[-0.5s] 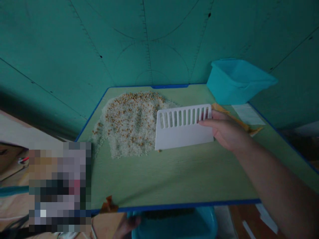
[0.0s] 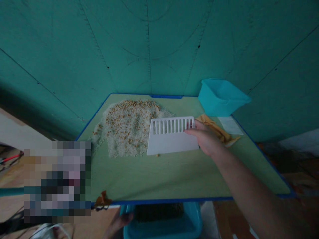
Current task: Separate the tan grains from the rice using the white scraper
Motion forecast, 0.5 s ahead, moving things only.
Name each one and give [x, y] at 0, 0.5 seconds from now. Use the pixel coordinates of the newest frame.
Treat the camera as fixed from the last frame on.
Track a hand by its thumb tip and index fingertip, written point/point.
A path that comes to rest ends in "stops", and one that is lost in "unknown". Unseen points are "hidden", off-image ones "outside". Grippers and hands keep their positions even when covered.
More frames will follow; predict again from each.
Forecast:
white slotted scraper: [172, 135] [173, 148]
single tan grain: [159, 155] [156, 168]
right hand: [185, 131]/[184, 124] [187, 144]/[187, 138]

